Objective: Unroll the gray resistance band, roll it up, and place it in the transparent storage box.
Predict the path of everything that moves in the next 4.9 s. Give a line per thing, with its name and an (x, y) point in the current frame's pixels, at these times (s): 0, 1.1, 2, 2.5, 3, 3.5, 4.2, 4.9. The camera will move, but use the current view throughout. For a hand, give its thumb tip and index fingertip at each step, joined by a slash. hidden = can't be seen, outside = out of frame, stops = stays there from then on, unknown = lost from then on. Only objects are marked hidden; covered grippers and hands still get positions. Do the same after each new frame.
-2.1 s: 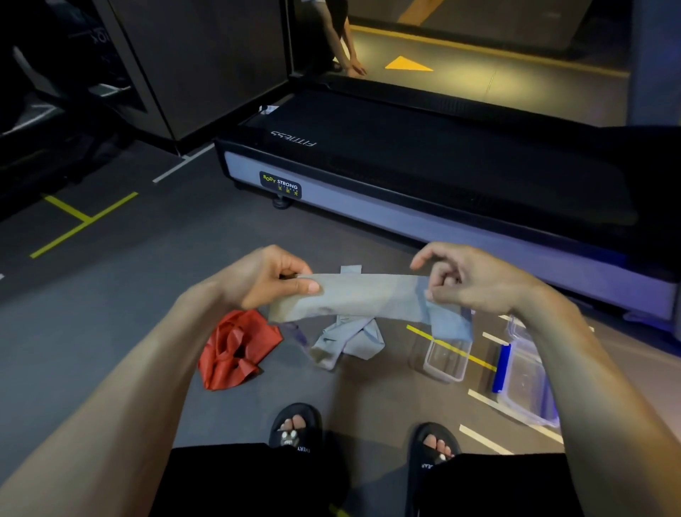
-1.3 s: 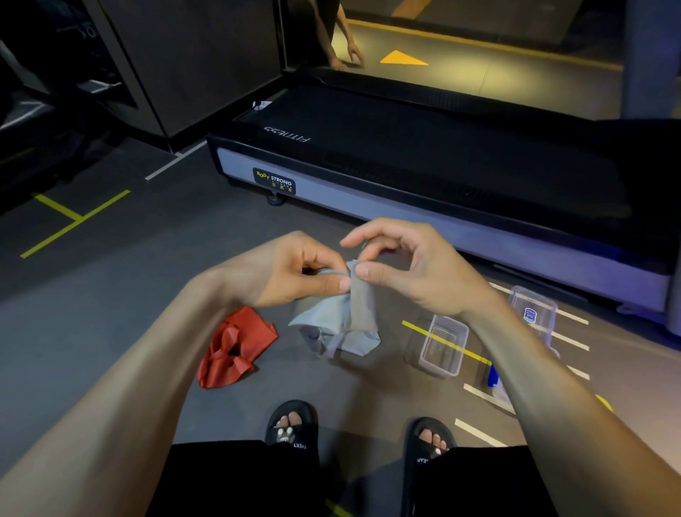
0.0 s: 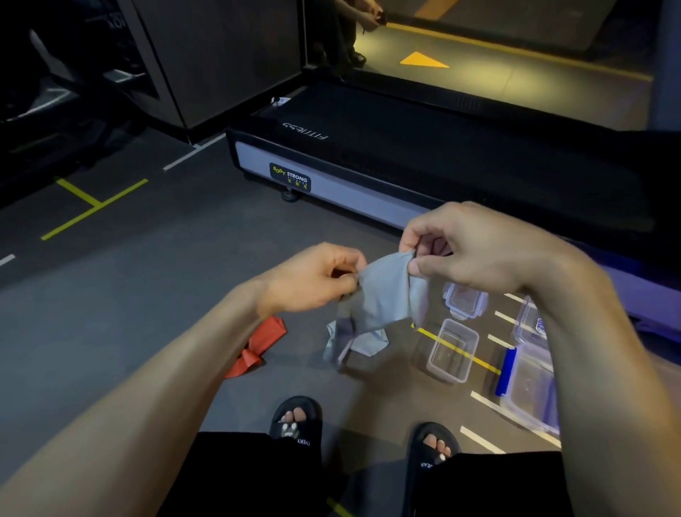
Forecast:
gray resistance band: (383, 292) (406, 291) (404, 273) (405, 269) (393, 273) (407, 267) (402, 261) (411, 274)
left hand: (351, 284)/(361, 291) (372, 304)/(372, 296) (385, 316)/(395, 272) (394, 313)/(394, 274) (364, 296)/(375, 297) (377, 295)/(394, 296) (400, 308)/(389, 287) (405, 306)/(389, 305)
right hand: (407, 266)/(405, 266) (443, 244)/(437, 246) (421, 235)/(414, 232) (420, 228)/(415, 224) (418, 226)/(414, 220) (430, 216)/(423, 207) (429, 220)/(422, 211) (433, 214)/(425, 205)

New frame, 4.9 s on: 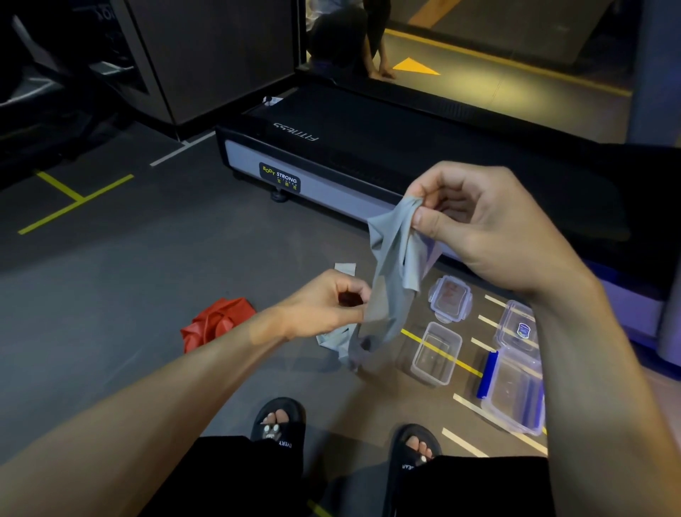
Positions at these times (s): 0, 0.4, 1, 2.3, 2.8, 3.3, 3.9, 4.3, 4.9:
gray resistance band: (392, 277) (394, 272) (401, 288) (380, 295) (369, 298) (364, 306) (352, 321) (340, 309) (328, 326)
left hand: (386, 308)/(372, 308) (373, 329)/(367, 309) (362, 349)/(365, 330) (335, 289)/(327, 299) (331, 277)/(328, 264) (328, 274)/(322, 279) (275, 261)/(263, 275) (333, 280)/(326, 297) (347, 288)/(348, 300)
right hand: (412, 219)/(405, 210) (415, 212)/(409, 204) (456, 219)/(451, 210) (461, 292)/(459, 289) (454, 310)/(452, 304) (449, 319)/(440, 308) (491, 269)/(489, 261) (415, 283)/(412, 278) (360, 308)/(356, 307)

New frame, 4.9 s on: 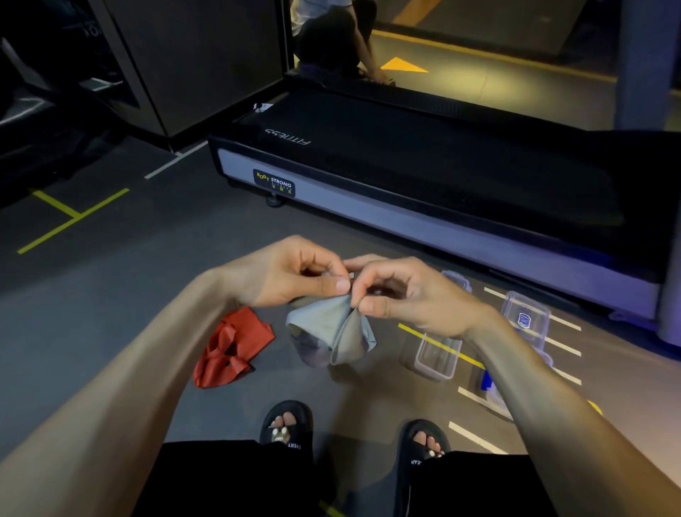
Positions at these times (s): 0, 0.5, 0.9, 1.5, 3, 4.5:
gray resistance band: (328, 325) (358, 321) (370, 313) (387, 302) (385, 299) (397, 269)
left hand: (344, 287)/(346, 299) (353, 294)/(350, 302) (350, 293)/(354, 308) (358, 311)/(369, 303) (373, 332)/(360, 281) (342, 284)/(328, 303)
right hand: (358, 306)/(354, 305) (374, 295)/(372, 292) (387, 287)/(384, 285) (403, 267)/(399, 264) (407, 263)/(405, 260) (461, 232)/(457, 228)

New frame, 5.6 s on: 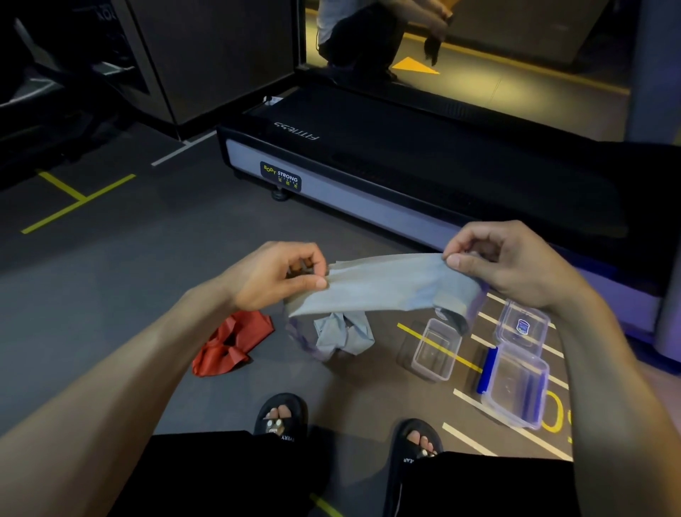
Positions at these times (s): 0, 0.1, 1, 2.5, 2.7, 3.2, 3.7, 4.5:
gray resistance band: (375, 285) (375, 285) (386, 287) (339, 329) (337, 330) (359, 322) (375, 307) (377, 305)
left hand: (327, 284)/(320, 281) (328, 281)/(319, 281) (333, 286)/(332, 294) (355, 300)/(350, 306) (356, 304)/(344, 307) (351, 313)/(350, 308) (348, 300)/(347, 316) (367, 294)/(365, 292)
right hand: (448, 262)/(446, 261) (449, 261)/(447, 260) (450, 265)/(448, 269) (384, 282)/(382, 280) (356, 298)/(352, 296) (369, 289)/(370, 289) (401, 268)/(400, 267) (397, 256)/(394, 252)

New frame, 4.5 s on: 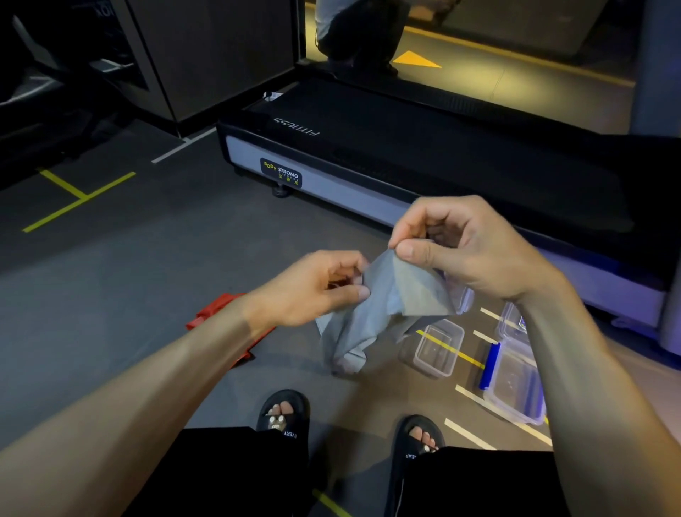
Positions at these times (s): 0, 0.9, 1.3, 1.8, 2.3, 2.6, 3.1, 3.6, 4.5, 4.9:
gray resistance band: (378, 301) (368, 293) (376, 288) (386, 281) (390, 286) (390, 285) (408, 294) (402, 294) (413, 311) (413, 322)
left hand: (367, 290)/(365, 288) (342, 286)/(333, 300) (343, 278)/(353, 283) (360, 289)/(336, 307) (360, 296)/(331, 310) (360, 294)/(341, 305) (382, 312)/(365, 331) (374, 301)/(356, 323) (382, 342)/(372, 349) (386, 339)/(378, 350)
right hand: (397, 252)/(394, 248) (422, 237)/(418, 234) (426, 232)/(421, 230) (435, 239)/(432, 236) (441, 244)/(439, 243) (441, 236)/(439, 235) (441, 240)/(439, 239) (435, 239)/(431, 237) (438, 258)/(431, 256) (446, 264)/(440, 260)

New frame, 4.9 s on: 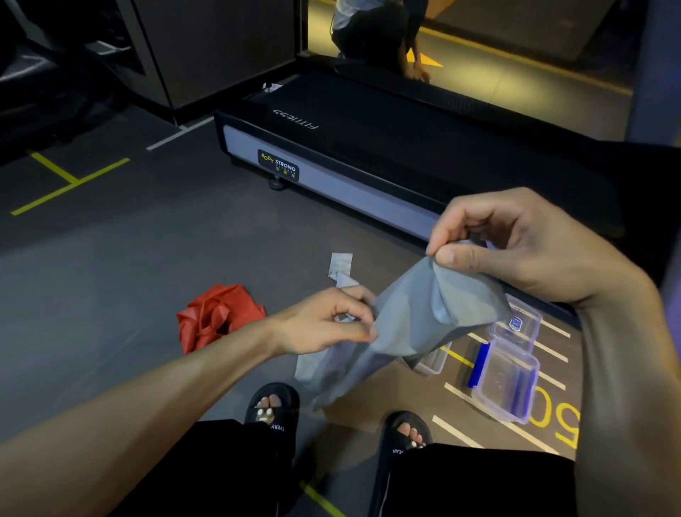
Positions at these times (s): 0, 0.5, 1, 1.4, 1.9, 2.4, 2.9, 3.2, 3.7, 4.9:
gray resistance band: (405, 317) (391, 290) (386, 266) (382, 265) (384, 264) (382, 279) (372, 317) (340, 329) (323, 329) (363, 296)
left hand: (378, 333)/(369, 344) (352, 289)/(333, 309) (345, 268)/(337, 272) (345, 270)/(336, 249) (345, 267)/(342, 253) (349, 278)/(347, 271) (338, 293)/(338, 295) (341, 298)/(344, 294) (343, 294)/(344, 294) (351, 287)/(350, 286)
right hand: (441, 259)/(435, 255) (452, 252)/(449, 252) (463, 239)/(460, 238) (462, 239)/(458, 235) (465, 237)/(459, 232) (460, 258)/(456, 256) (433, 242)/(424, 239) (349, 288)/(348, 285) (345, 296)/(340, 292) (407, 260)/(402, 259)

